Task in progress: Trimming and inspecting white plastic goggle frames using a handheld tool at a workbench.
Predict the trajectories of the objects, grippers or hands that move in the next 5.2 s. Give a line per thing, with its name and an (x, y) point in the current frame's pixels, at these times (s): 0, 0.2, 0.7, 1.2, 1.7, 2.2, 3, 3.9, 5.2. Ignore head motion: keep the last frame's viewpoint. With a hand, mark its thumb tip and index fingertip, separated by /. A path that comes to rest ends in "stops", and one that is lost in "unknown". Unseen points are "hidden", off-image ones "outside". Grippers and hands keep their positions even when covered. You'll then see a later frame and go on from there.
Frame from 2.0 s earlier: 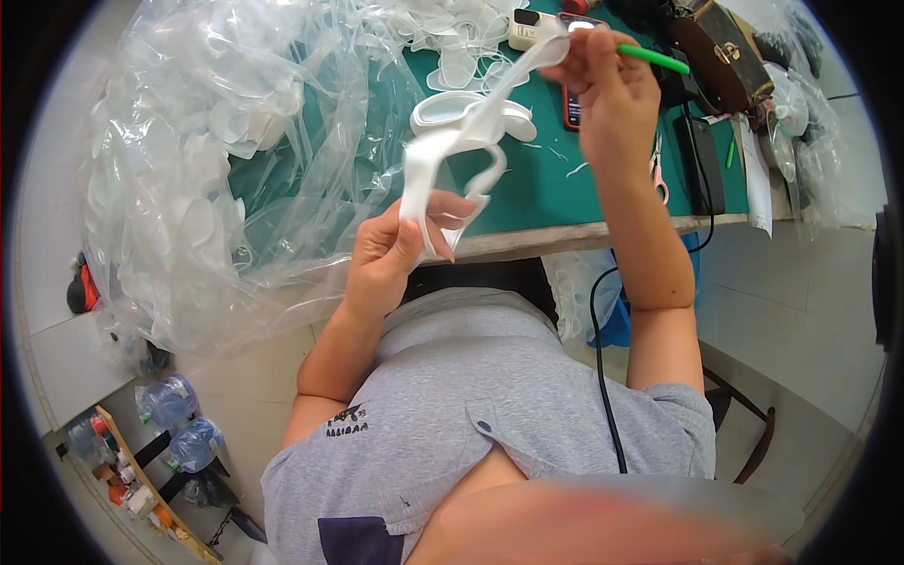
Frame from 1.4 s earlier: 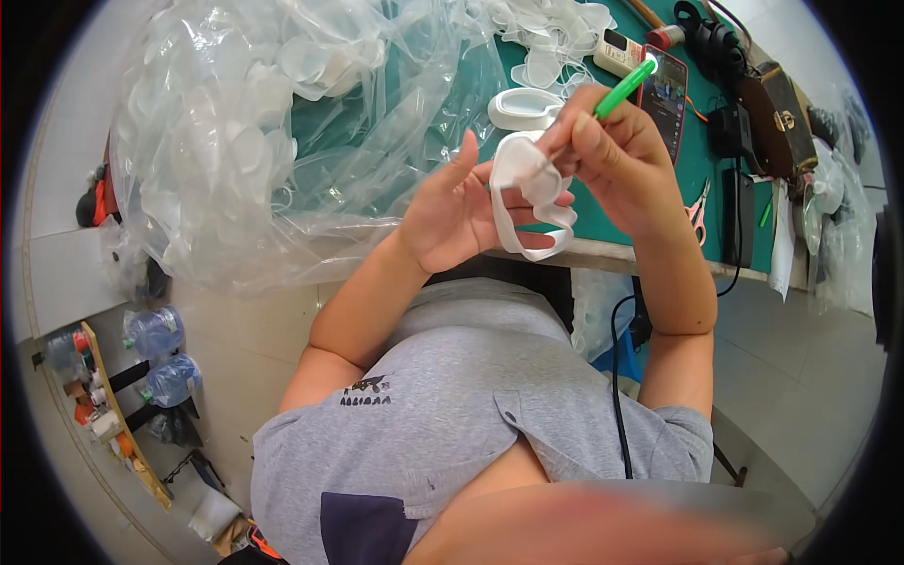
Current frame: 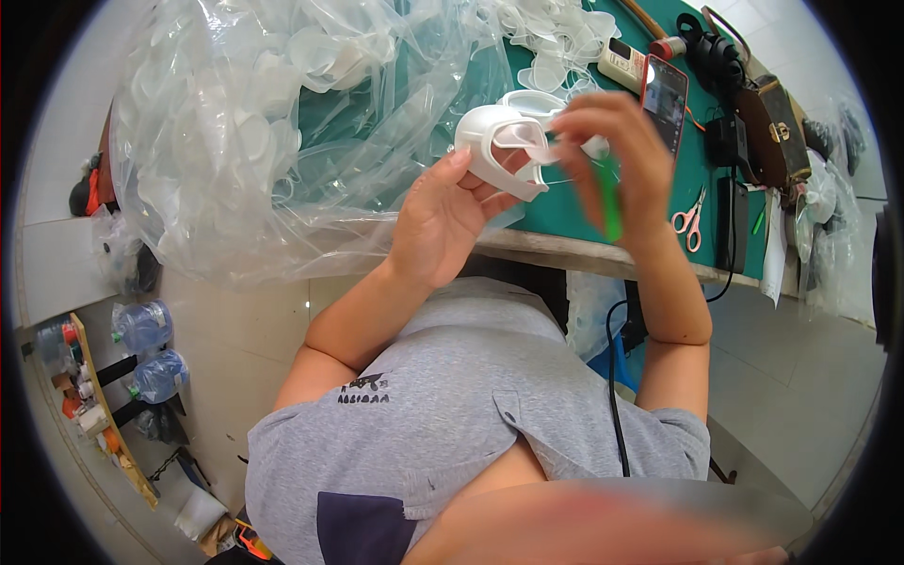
green-handled trimming tool: (609, 191) (571, 194) (615, 209) (649, 328) (683, 164) (730, 236) (724, 244) (722, 323) (677, 193)
white goggle frame: (497, 148) (511, 151) (571, 190) (563, 170) (608, 248) (651, 230) (652, 238) (686, 319) hidden
white goggle frame: (537, 106) (537, 106) (537, 106) (537, 106) (537, 106) (537, 106) (537, 106) (558, 108) (536, 166)
translucent plastic membrane scrap: (534, 144) (544, 168) (564, 229) (580, 284) hidden hidden hidden hidden hidden
left hand: (454, 147)/(504, 132) (470, 148)/(519, 139) (541, 157)/(566, 161) (525, 133)/(548, 139) (600, 229)/(597, 241) (601, 187)/(614, 188) (607, 196)/(617, 192) (615, 147)/(623, 135) (595, 156)/(604, 147)
right hand: (566, 142)/(570, 122) (541, 160)/(542, 134) (597, 195)/(594, 166) (620, 300)/(613, 285) (651, 150)/(632, 152) (713, 227)/(712, 222) (708, 232)/(713, 233) (709, 321)/(715, 321) (655, 176)/(660, 164)

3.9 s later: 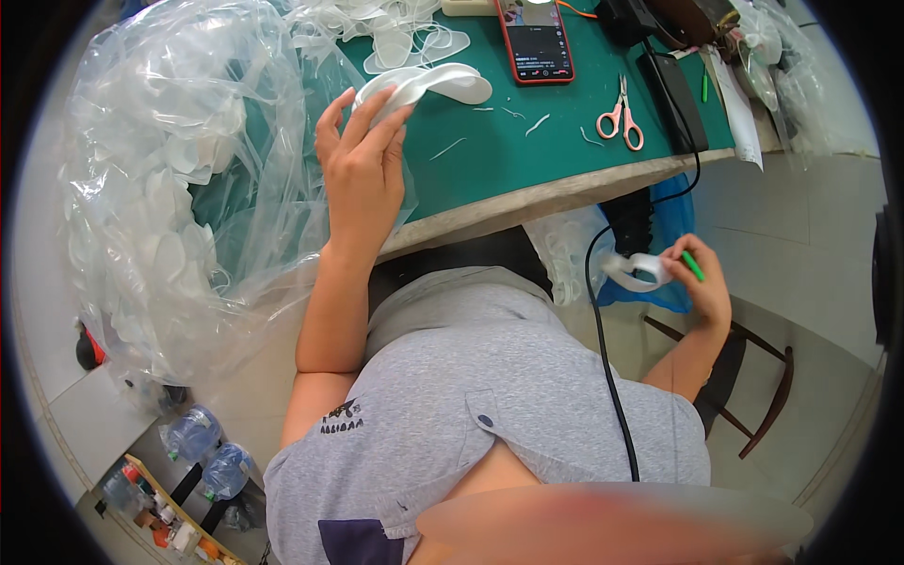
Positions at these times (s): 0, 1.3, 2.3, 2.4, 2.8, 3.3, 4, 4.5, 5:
green-handled trimming tool: (689, 261) (481, 153) (434, 215) (429, 218) (446, 217) (528, 136) (504, 169) (507, 108) (420, 247)
white goggle frame: (421, 86) (419, 160) (415, 167) (414, 167) (416, 160) (493, 205) (466, 226) (435, 194) (431, 186)
left hand: (402, 132)/(407, 111) (342, 180)/(376, 148) (338, 221)/(342, 192) (337, 222)/(340, 193) (356, 216)/(349, 191) (345, 270)/(421, 223) (364, 215)/(409, 218) (315, 196)/(359, 178) (324, 191)/(357, 171)
right hand: (670, 263)/(680, 260) (436, 150)/(435, 130) (374, 224)/(378, 206) (373, 223)/(375, 208) (400, 175)/(388, 163) (455, 146)/(459, 121) (428, 195)/(435, 171) (454, 122)/(447, 111) (404, 224)/(364, 212)

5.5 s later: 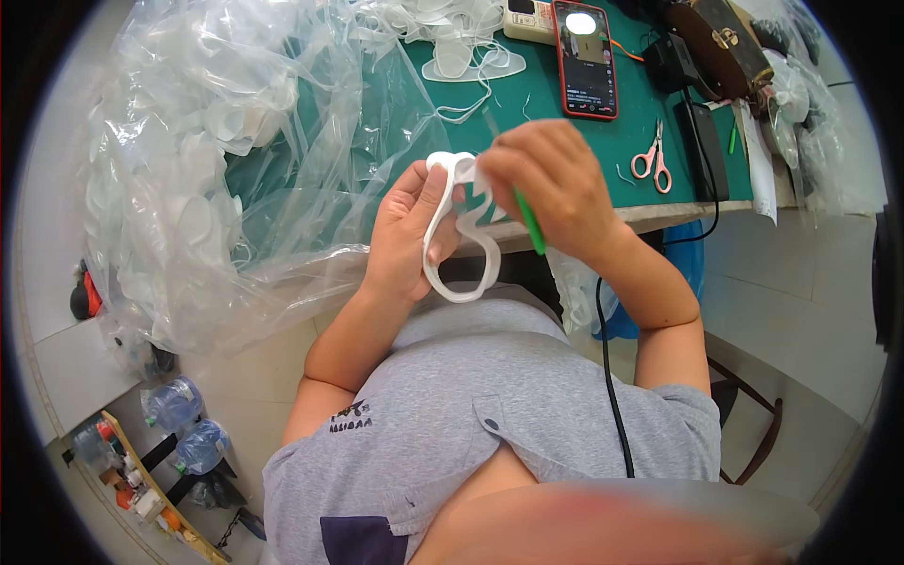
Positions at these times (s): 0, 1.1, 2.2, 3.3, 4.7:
green-handled trimming tool: (524, 212) (500, 229) (535, 187) (665, 194) (653, 187)
white goggle frame: (459, 226) (445, 198) (414, 175) (533, 188) (537, 189)
translucent plastic membrane scrap: (480, 177) hidden (499, 91) stops
left hand: (430, 171)/(450, 179) (411, 171)/(433, 169) (359, 178)/(362, 119) (451, 194)/(436, 167) (437, 180)/(436, 169)
right hand: (499, 177)/(492, 161) (471, 196)/(448, 171) (498, 191)/(473, 193) (626, 183)/(626, 169) (626, 169)/(620, 158)

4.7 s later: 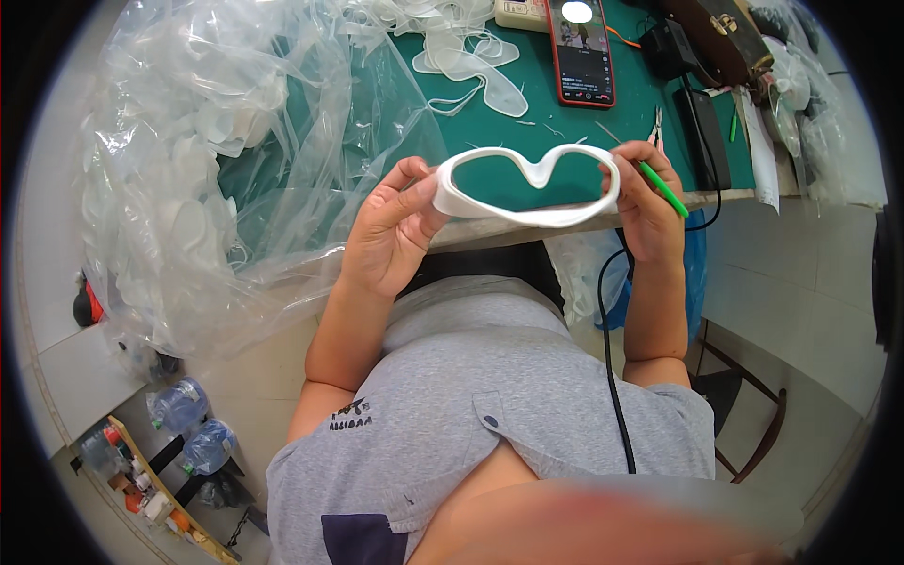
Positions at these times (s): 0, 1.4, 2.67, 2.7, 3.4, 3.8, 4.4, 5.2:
green-handled trimming tool: (654, 179) (637, 271) (720, 278) (720, 277) (718, 245) (416, 220) (433, 168) (412, 240)
stack of white goggle frames: hidden (271, 81) (245, 82) (246, 80) (154, 159) (315, 234) (347, 212) (385, 208)
left hand: (421, 180)/(421, 167) (286, 121)/(268, 112) (239, 109)/(239, 117) (236, 109)/(237, 118) (150, 211)/(161, 203) (244, 235)/(266, 224) (280, 211)/(311, 195) (333, 199)/(368, 180)
right hand: (624, 161)/(617, 149) (626, 269)/(627, 267) (708, 284)/(696, 278) (709, 284)/(697, 278) (688, 245)/(677, 238) (375, 224)/(350, 191) (375, 187)/(363, 168) (393, 204)/(361, 185)

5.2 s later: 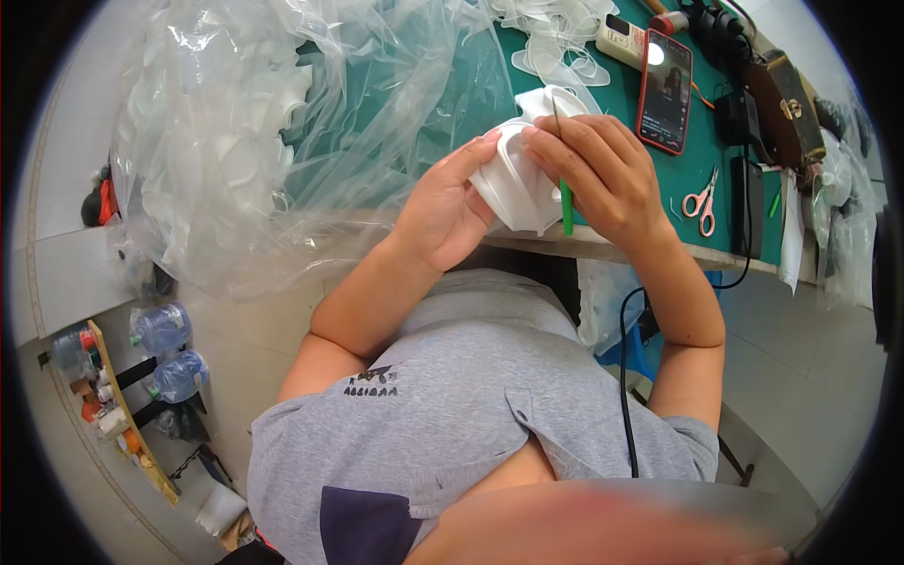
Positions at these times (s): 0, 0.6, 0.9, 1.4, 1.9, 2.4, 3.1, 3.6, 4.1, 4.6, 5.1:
green-handled trimming tool: (565, 195) (588, 202) (603, 211) (643, 175) (569, 200) (583, 202) (633, 190) (642, 178) (646, 169) (687, 179) (659, 195)
stack of white goggle frames: (528, 162) (545, 157) (539, 148) (523, 147) (521, 145) (528, 142) (527, 145) (514, 139) (551, 131) (589, 133) (594, 130)
left hand: (484, 135)/(517, 132) (505, 129)/(536, 128) (492, 114)/(531, 121) (461, 107)/(508, 109) (460, 105)/(510, 112) (468, 103)/(516, 110) (465, 105)/(512, 108) (454, 109)/(492, 103) (484, 97)/(523, 98) (572, 151)/(574, 131) (583, 156)/(587, 135)
right hand: (550, 159)/(543, 130) (566, 161)/(550, 129) (578, 158)/(573, 134) (597, 132)/(591, 114) (544, 176)/(528, 148) (557, 176)/(540, 144) (600, 144)/(598, 126) (607, 152)/(607, 146) (613, 145)/(614, 134) (634, 163)/(635, 146) (614, 170)/(623, 158)

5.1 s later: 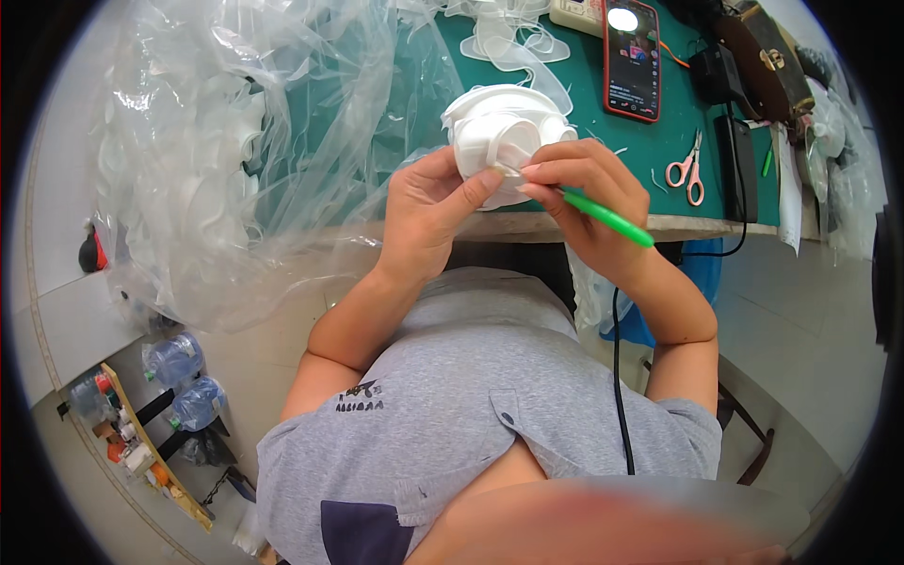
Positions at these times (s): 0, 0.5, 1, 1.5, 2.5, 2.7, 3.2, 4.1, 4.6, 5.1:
green-handled trimming tool: (593, 209) (629, 202) (649, 204) (599, 221) (599, 219) (603, 230) (616, 220) (602, 215) (590, 219) (602, 217)
stack of white goggle frames: (506, 141) (578, 123) (589, 130) (526, 136) (564, 127) (569, 130) (568, 127) (526, 121) (531, 120) (550, 116)
left hand: (494, 177)/(500, 148) (549, 163)/(539, 133) (544, 145)/(544, 134) (495, 155)/(502, 146) (540, 158)/(529, 139) (546, 161)/(531, 146) (540, 145)/(546, 137) (503, 147)/(511, 131) (510, 145)/(517, 132) (535, 148)/(529, 126)
right hand: (532, 187)/(537, 173) (589, 180)/(599, 162) (601, 195)/(609, 180) (544, 193)/(549, 172) (570, 194)/(572, 171) (577, 191)/(583, 170) (581, 187)/(586, 168) (551, 184)/(557, 166) (549, 182)/(555, 164) (574, 179)/(577, 161)

